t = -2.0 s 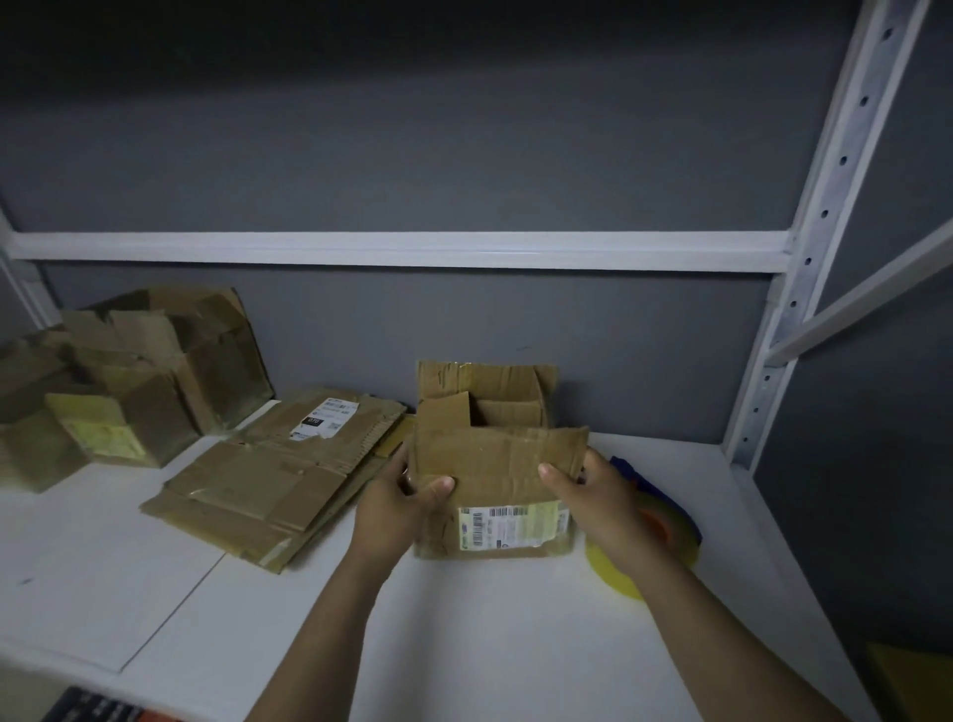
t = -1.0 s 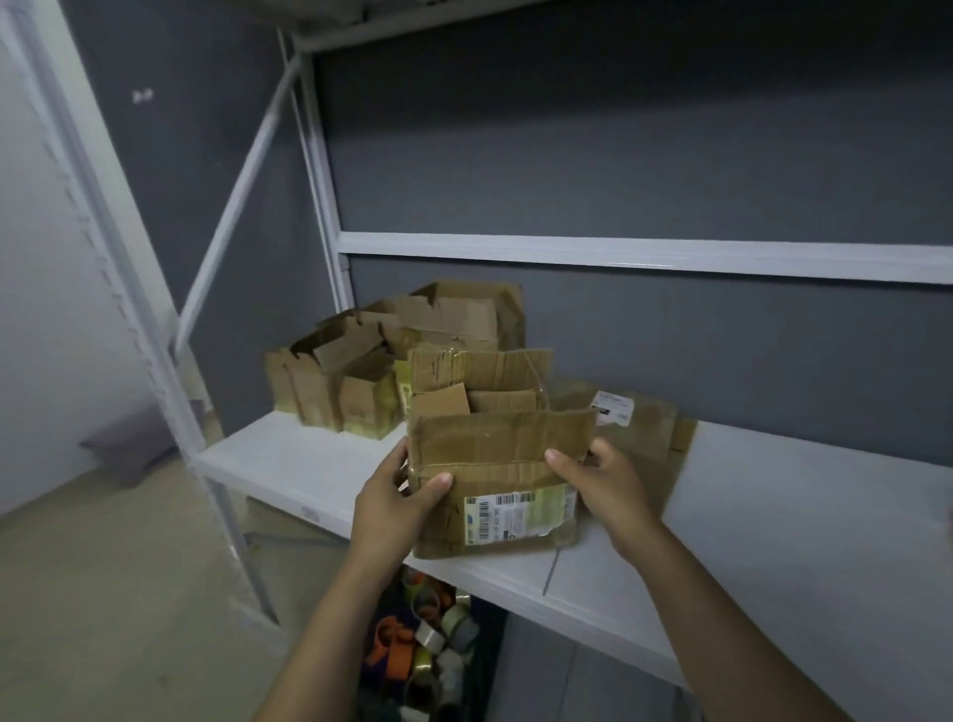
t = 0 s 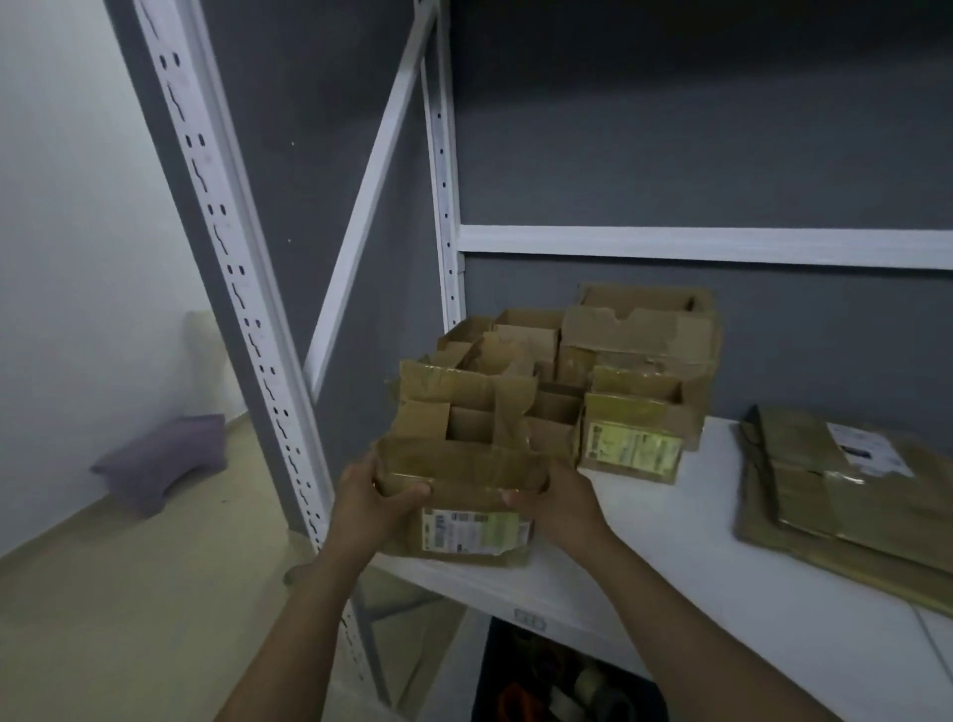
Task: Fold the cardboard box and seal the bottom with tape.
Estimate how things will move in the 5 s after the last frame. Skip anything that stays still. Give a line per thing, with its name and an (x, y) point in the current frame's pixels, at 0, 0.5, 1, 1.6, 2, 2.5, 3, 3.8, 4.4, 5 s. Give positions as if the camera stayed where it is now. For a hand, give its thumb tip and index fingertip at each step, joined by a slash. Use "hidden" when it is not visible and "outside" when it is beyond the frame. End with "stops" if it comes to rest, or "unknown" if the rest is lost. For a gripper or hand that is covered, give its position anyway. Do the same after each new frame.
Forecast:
open cardboard box with yellow-white label: (465, 476) (434, 467) (437, 471) (484, 477) (484, 477) hidden hidden hidden hidden hidden
small cardboard box with black-and-white label: (852, 476) (852, 476) (852, 476) (852, 476) (867, 488) (900, 469) outside outside outside outside
left hand: (425, 488)/(410, 460) (387, 465)/(362, 442) (409, 444)/(378, 376) (784, 516)/(752, 463) (863, 522)/(816, 486) (844, 428)/(843, 449) outside outside outside outside
right hand: (500, 490)/(509, 463) (439, 484)/(474, 434) (503, 500)/(517, 446) (893, 559)/(876, 510) (947, 559)/(933, 514) (942, 494)/(929, 474) outside outside outside outside

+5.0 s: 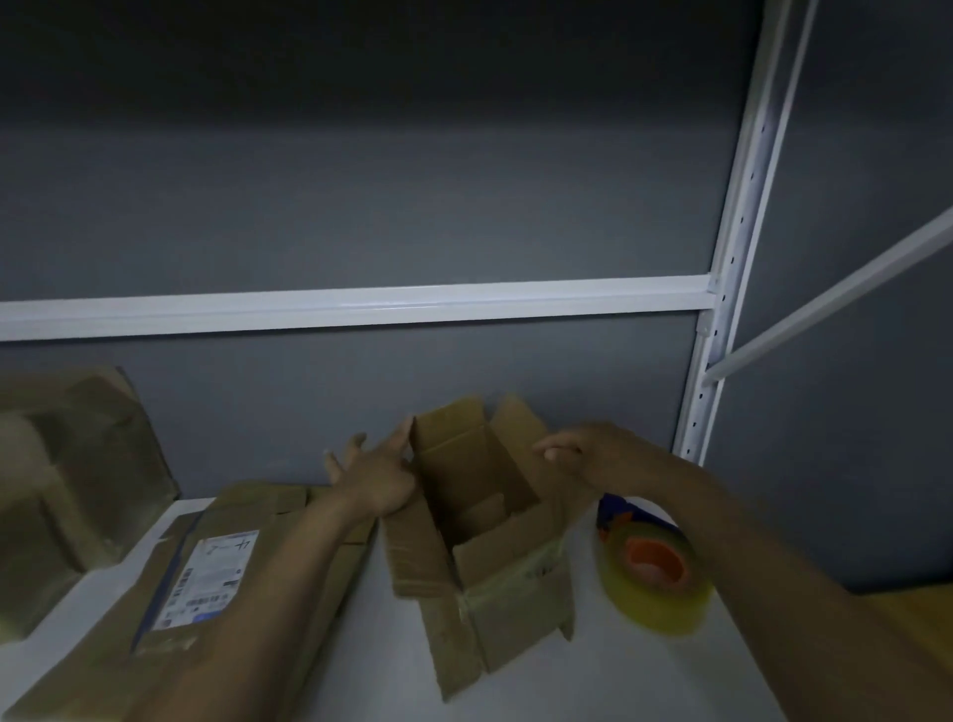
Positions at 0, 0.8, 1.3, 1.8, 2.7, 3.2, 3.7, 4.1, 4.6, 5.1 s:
small cardboard box with black-and-white label: (484, 543) (530, 548) (527, 555) (531, 551) (521, 580) (528, 575) (540, 568) (534, 568) stops
blue and orange tape dispenser with tape roll: (651, 563) (651, 563) (651, 563) (651, 563) (651, 563) (651, 563) (649, 561) (631, 428) (569, 464) (599, 455)
left hand: (401, 474)/(405, 413) (465, 460)/(459, 485) (455, 561)/(453, 492) (495, 495)/(430, 431) (454, 501)/(441, 507) (564, 539)/(523, 493) (577, 527)/(525, 501) (568, 524)/(524, 511) (479, 419)/(512, 443) (329, 429)/(330, 427)
right hand: (545, 450)/(530, 448) (562, 509)/(576, 477) (557, 508)/(543, 467) (569, 490)/(549, 423) (536, 537)/(531, 499) (556, 518)/(541, 492) (663, 543)/(679, 545) (648, 417)/(679, 420) (576, 451)/(587, 413) (604, 444)/(589, 388)

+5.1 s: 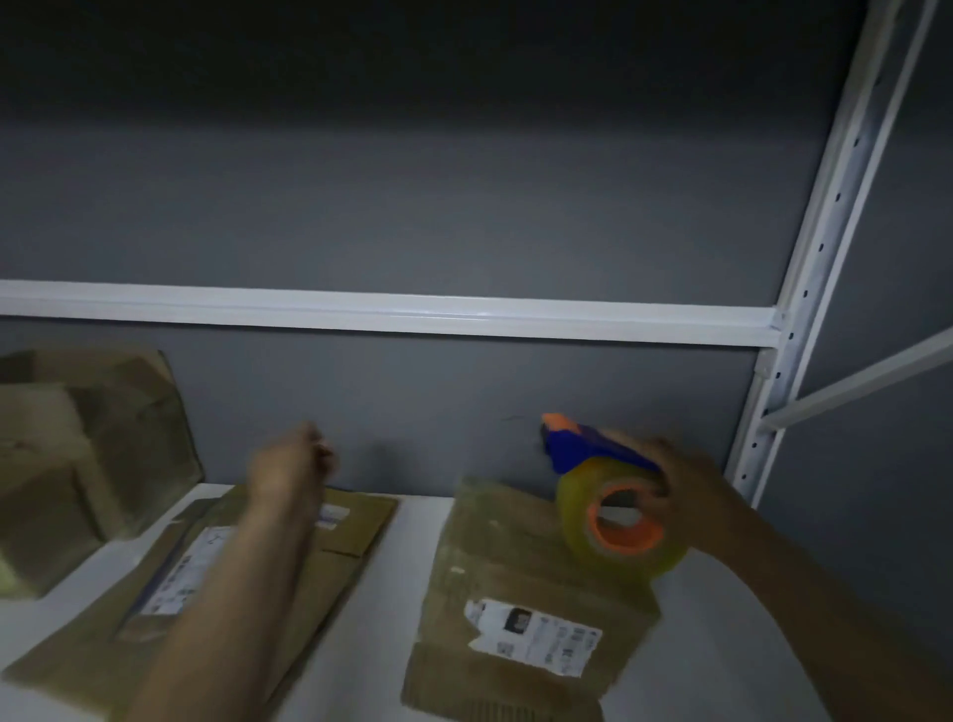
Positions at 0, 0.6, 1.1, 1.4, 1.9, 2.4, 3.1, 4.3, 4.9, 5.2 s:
small cardboard box with black-and-white label: (529, 603) (529, 603) (529, 603) (529, 603) (529, 603) (529, 603) (517, 625) (524, 609) (492, 581) (503, 582)
blue and orange tape dispenser with tape roll: (615, 503) (569, 506) (547, 509) (541, 511) (549, 530) (524, 541) (538, 536) (645, 538) (654, 619) (696, 658)
left hand: (326, 437)/(324, 436) (480, 460)/(483, 472) (437, 490)/(441, 512) (420, 485)/(424, 500) (434, 509)/(428, 518) (418, 537)/(421, 555) (491, 617)/(446, 489) (533, 590)/(495, 539) (568, 625)/(556, 511) (569, 615)/(553, 508)
right hand: (622, 492)/(610, 425) (580, 499)/(555, 432) (555, 498)/(527, 428) (543, 494)/(516, 429) (526, 527)/(502, 468) (483, 517)/(474, 484) (493, 511)/(484, 494) (594, 517)/(573, 488) (630, 615)/(605, 555) (669, 660)/(648, 589)

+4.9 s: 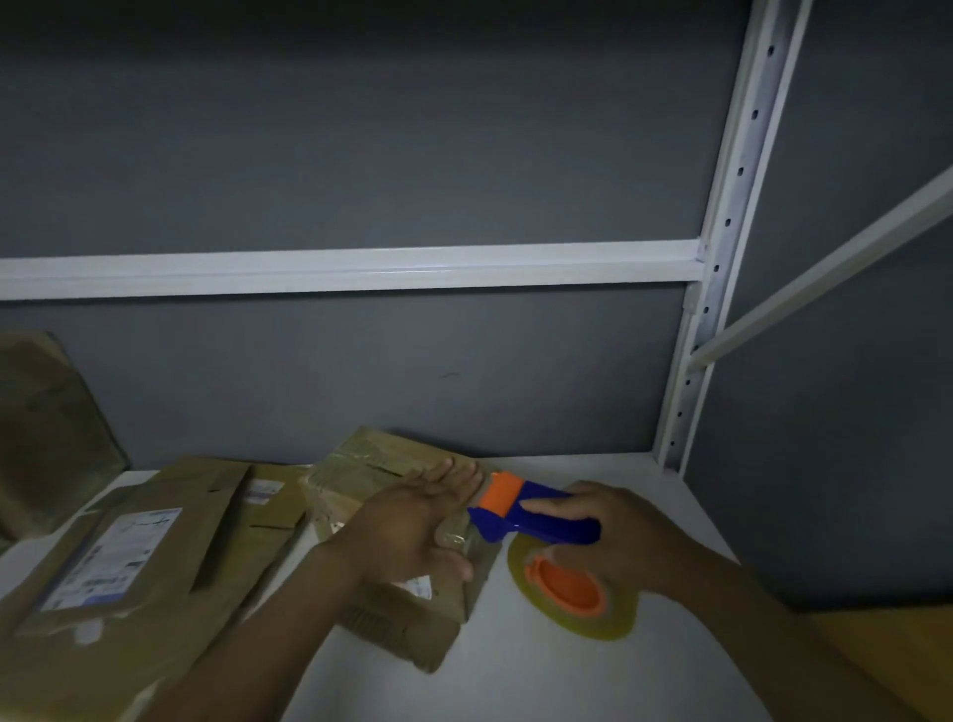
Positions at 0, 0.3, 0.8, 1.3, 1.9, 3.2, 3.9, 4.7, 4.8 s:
small cardboard box with black-and-white label: (399, 539) (410, 539) (402, 547) (398, 557) (386, 574) (370, 572) (379, 572) (409, 518) (398, 530)
blue and orange tape dispenser with tape roll: (563, 558) (604, 592) (580, 592) (580, 603) (588, 583) (599, 579) (599, 579) (581, 563) (573, 535)
left hand: (478, 574)/(477, 463) (478, 564)/(476, 460) (485, 556)/(478, 455) (489, 555)/(477, 464) (480, 560)/(458, 469) (443, 572)/(423, 467) (383, 558)/(332, 471) (466, 523)/(458, 473) (509, 515)/(493, 466)
right hand: (546, 558)/(520, 501) (584, 596)/(565, 530) (536, 562)/(542, 523) (543, 566)/(541, 520) (598, 535)/(588, 530) (454, 486)/(469, 463) (412, 540)/(418, 500) (597, 547)/(620, 551) (584, 518)/(616, 525)

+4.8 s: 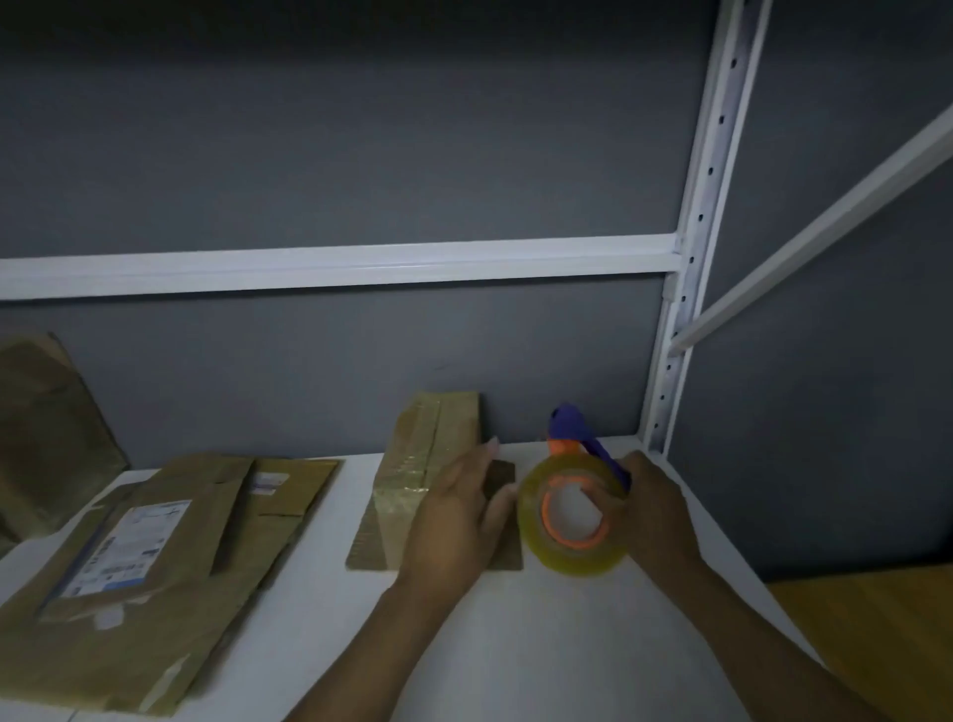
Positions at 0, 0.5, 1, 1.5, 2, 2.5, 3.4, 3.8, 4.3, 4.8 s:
small cardboard box with black-and-white label: (429, 476) (429, 476) (429, 476) (429, 476) (393, 468) (414, 462) (411, 464) (424, 471) (414, 475) (407, 479)
blue and orange tape dispenser with tape roll: (573, 500) (533, 457) (544, 484) (549, 509) (498, 521) (534, 531) (555, 541) (572, 536) stops
left hand: (517, 480)/(499, 439) (433, 398)/(471, 415) (372, 433)/(374, 434) (370, 470)/(366, 503) (403, 478)/(367, 439) (432, 532)/(431, 440) (417, 444)/(396, 418) (429, 460)/(411, 437) (390, 480)/(403, 465) (416, 531)/(396, 479)
right hand: (582, 485)/(611, 489) (522, 453)/(530, 364) (531, 488)/(520, 401) (524, 508)/(504, 441) (481, 515)/(467, 448) (516, 529)/(502, 462) (547, 528)/(543, 508) (470, 463)/(454, 482) (469, 504)/(440, 464) (445, 520)/(438, 468)

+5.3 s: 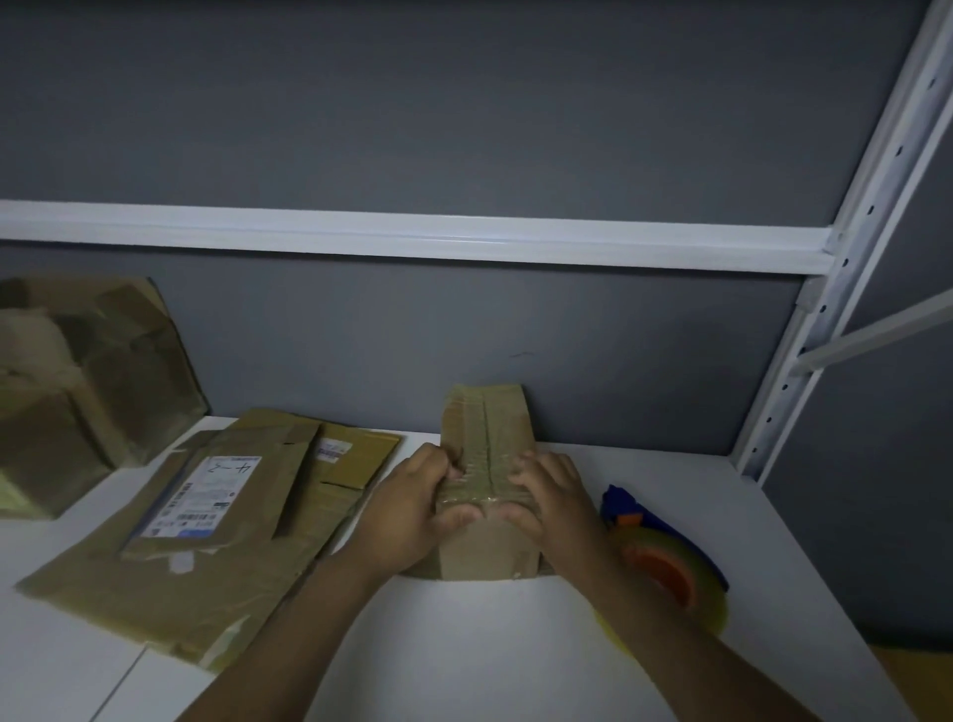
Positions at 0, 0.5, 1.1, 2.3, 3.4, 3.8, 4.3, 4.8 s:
small cardboard box with black-and-white label: (488, 485) (492, 487) (458, 522) (503, 504) (503, 504) (503, 504) (503, 504) (488, 497)
blue and orange tape dispenser with tape roll: (663, 570) (663, 570) (663, 570) (674, 570) (653, 615) (664, 586) (623, 559) (607, 554)
left hand: (483, 513)/(459, 479) (458, 506)/(461, 466) (450, 448)/(434, 422) (631, 542)/(611, 516) (531, 505)/(533, 520) (430, 476)/(427, 483) (431, 476)/(430, 517) (492, 503)/(462, 449)
right hand: (496, 507)/(507, 482) (521, 497)/(504, 469) (482, 546)/(505, 489) (692, 560)/(709, 544) (609, 600)/(602, 487) (623, 564)/(605, 467) (587, 545)/(566, 457) (569, 537)/(561, 451)

